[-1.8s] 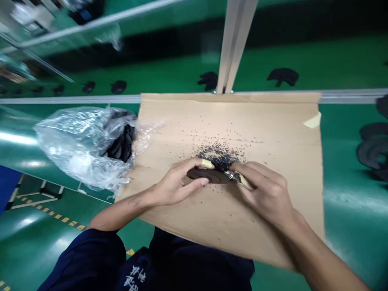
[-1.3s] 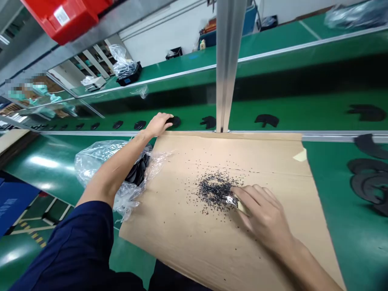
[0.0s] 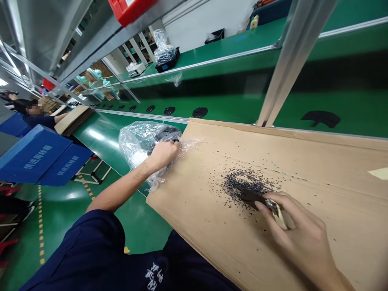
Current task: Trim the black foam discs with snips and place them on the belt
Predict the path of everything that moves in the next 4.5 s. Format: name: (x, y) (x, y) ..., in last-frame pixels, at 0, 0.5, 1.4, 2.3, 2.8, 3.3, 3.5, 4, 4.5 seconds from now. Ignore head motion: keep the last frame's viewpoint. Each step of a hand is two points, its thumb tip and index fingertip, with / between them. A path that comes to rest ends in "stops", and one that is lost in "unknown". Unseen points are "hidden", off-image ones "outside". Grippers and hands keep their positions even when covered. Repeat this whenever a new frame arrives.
yellow-handled snips: (276, 212) (279, 213) (288, 211) (287, 211) (279, 217) (273, 224) stops
notched black foam disc: (253, 198) (252, 201) (255, 204) (257, 206) (247, 203) (245, 210) stops
black foam oval insert: hidden (180, 152) (244, 196) (246, 197) (239, 200) (235, 203) stops
left hand: (173, 147)/(177, 150) (178, 151)/(178, 151) (233, 191)/(238, 189) (250, 199)/(250, 193) (242, 206)/(247, 197) (250, 214)/(254, 197) (249, 214)/(253, 198) (247, 212)/(255, 200) (245, 210)/(253, 201)
right hand: (260, 204)/(259, 200) (257, 200)/(260, 199) (264, 200)/(258, 193) (258, 201)/(258, 196) (256, 207)/(259, 199) (254, 212)/(253, 209) stops

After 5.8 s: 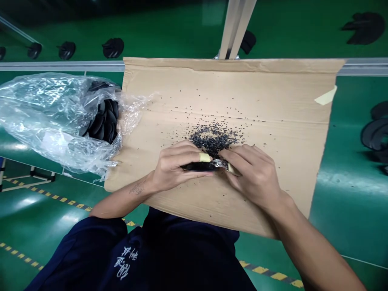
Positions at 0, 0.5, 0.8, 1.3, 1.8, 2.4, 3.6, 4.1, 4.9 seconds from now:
yellow-handled snips: (223, 164) (224, 168) (224, 160) (259, 156) (298, 135) (233, 153) (225, 163) (232, 152) (244, 136)
notched black foam disc: (200, 167) (200, 168) (201, 170) (187, 142) (195, 142) (196, 158) (196, 164) (193, 148) (133, 16)
black foam oval insert: (192, 167) (192, 168) (194, 170) (180, 139) (187, 141) (188, 156) (188, 160) (183, 149) hidden
left hand: (216, 175)/(214, 161) (216, 175)/(214, 163) (214, 174)/(213, 162) (193, 137)/(189, 123) (201, 145)/(196, 137) (200, 158)/(198, 156) (202, 165)/(197, 161) (195, 152)/(199, 145) (145, 34)/(149, 28)
right hand: (222, 159)/(217, 155) (225, 159)/(219, 161) (235, 153)/(226, 156) (226, 163)/(235, 130) (337, 103)/(275, 117) (227, 158)/(227, 132) (225, 167)/(215, 150) (234, 152)/(232, 138) (239, 142)/(241, 120)

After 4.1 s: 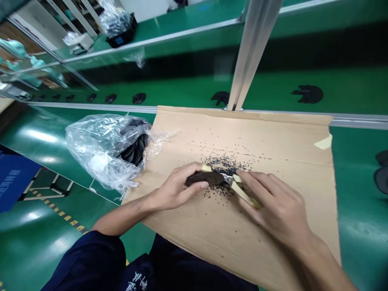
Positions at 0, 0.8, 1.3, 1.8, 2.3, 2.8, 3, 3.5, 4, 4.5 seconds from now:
yellow-handled snips: (238, 185) (247, 172) (245, 175) (253, 181) (267, 185) (261, 187) (261, 187) (262, 187) (270, 190) (265, 179)
notched black foam disc: (205, 179) (173, 99) stops
notched black foam disc: hidden hidden (157, 108) (154, 94) (237, 185) (236, 183) (236, 182) (237, 183) (232, 193) (240, 190)
left hand: (206, 182)/(209, 176) (173, 93)/(176, 90) (159, 109)/(156, 105) (147, 98)/(149, 97) (229, 187)/(231, 177) (231, 186)/(228, 175) (232, 186)/(228, 173) (232, 186)/(228, 173) (228, 194)/(227, 192) (151, 142)/(148, 139)
right hand: (239, 185)/(237, 172) (244, 177)/(243, 158) (242, 177)/(240, 159) (249, 180)/(244, 165) (237, 187)/(241, 174) (235, 183)/(240, 180) (236, 183)/(240, 179) (237, 183)/(242, 180) (239, 189)/(242, 179) (236, 179)/(240, 172)

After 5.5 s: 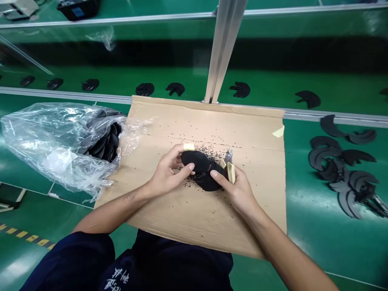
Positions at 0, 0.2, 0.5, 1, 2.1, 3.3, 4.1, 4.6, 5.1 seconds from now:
yellow-handled snips: (230, 167) (231, 167) (230, 166) (229, 166) (228, 166) (223, 182) (224, 185) (216, 175) (214, 178)
notched black foam disc: (210, 177) (211, 176) (211, 177) (211, 178) (206, 173) (201, 176) (199, 178) (190, 174) (191, 177)
black foam oval insert: (195, 162) (197, 166) (195, 170) (194, 170) (195, 165) (193, 175) (191, 177) (182, 173) (183, 176)
left hand: (195, 166)/(196, 152) (198, 168)/(200, 156) (199, 169)/(197, 161) (196, 169)/(201, 159) (196, 164)/(191, 155) (203, 182)/(205, 169) (204, 185)/(207, 171) (200, 180)/(200, 169) (202, 185)/(202, 175)
right hand: (210, 169)/(209, 163) (209, 168)/(208, 161) (208, 168)/(210, 165) (209, 168)/(211, 166) (208, 169)/(210, 166) (209, 177)/(208, 176) (205, 180)/(207, 180) (215, 172)/(210, 167) (214, 171)/(210, 170)

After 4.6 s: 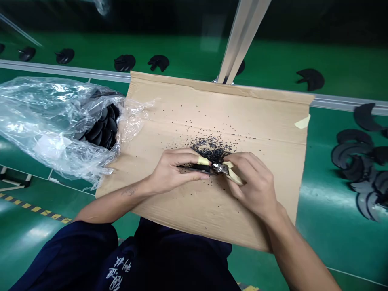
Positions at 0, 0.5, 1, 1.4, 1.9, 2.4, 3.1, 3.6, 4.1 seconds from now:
yellow-handled snips: (228, 171) (225, 173) (237, 170) (214, 192) (228, 172) (227, 175) (232, 176) (229, 178) (227, 178)
notched black foam disc: (198, 168) (200, 172) (198, 165) (206, 171) (207, 174) (208, 177) (208, 180) stops
black foam oval insert: (189, 167) (190, 170) (190, 165) (201, 173) (198, 171) (198, 174) (198, 178) stops
left hand: (211, 176)/(211, 164) (212, 182)/(212, 170) (211, 172)/(208, 161) (201, 166)/(211, 164) (206, 172)/(212, 165) (208, 177)/(213, 169) (209, 178)/(216, 172) (208, 179)/(218, 172) (208, 181)/(217, 172)
right hand: (227, 166)/(221, 161) (226, 165)/(221, 164) (219, 168)/(221, 163) (217, 180)/(211, 178) (229, 165)/(222, 162) (228, 163)/(226, 162) (230, 167)/(226, 165) (227, 168)/(226, 164) (226, 169)/(222, 163)

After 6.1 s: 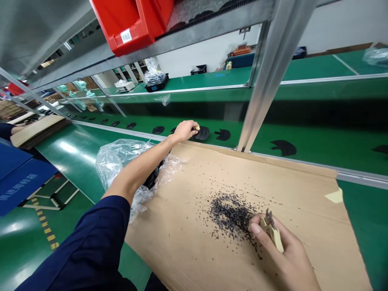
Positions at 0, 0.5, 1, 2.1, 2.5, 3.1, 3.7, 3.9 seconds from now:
yellow-handled snips: (273, 230) (276, 230) (266, 244) (265, 232) (265, 229) (259, 232) stops
notched black foam disc: (201, 133) (187, 134) stops
notched black foam disc: (173, 130) (186, 136) (205, 145) (227, 195) (241, 226) (238, 230) stops
black foam oval insert: hidden hidden hidden (200, 186) (217, 217) (219, 221) stops
left hand: (195, 132)/(198, 131) (187, 128)/(184, 125) (198, 143)/(202, 142) (189, 189)/(197, 185) (220, 220)/(225, 207) (222, 226)/(222, 203) (219, 218)/(214, 209) (221, 220)/(220, 207)
right hand: (249, 219)/(251, 224) (253, 219)/(253, 222) (255, 228)/(250, 216) unknown

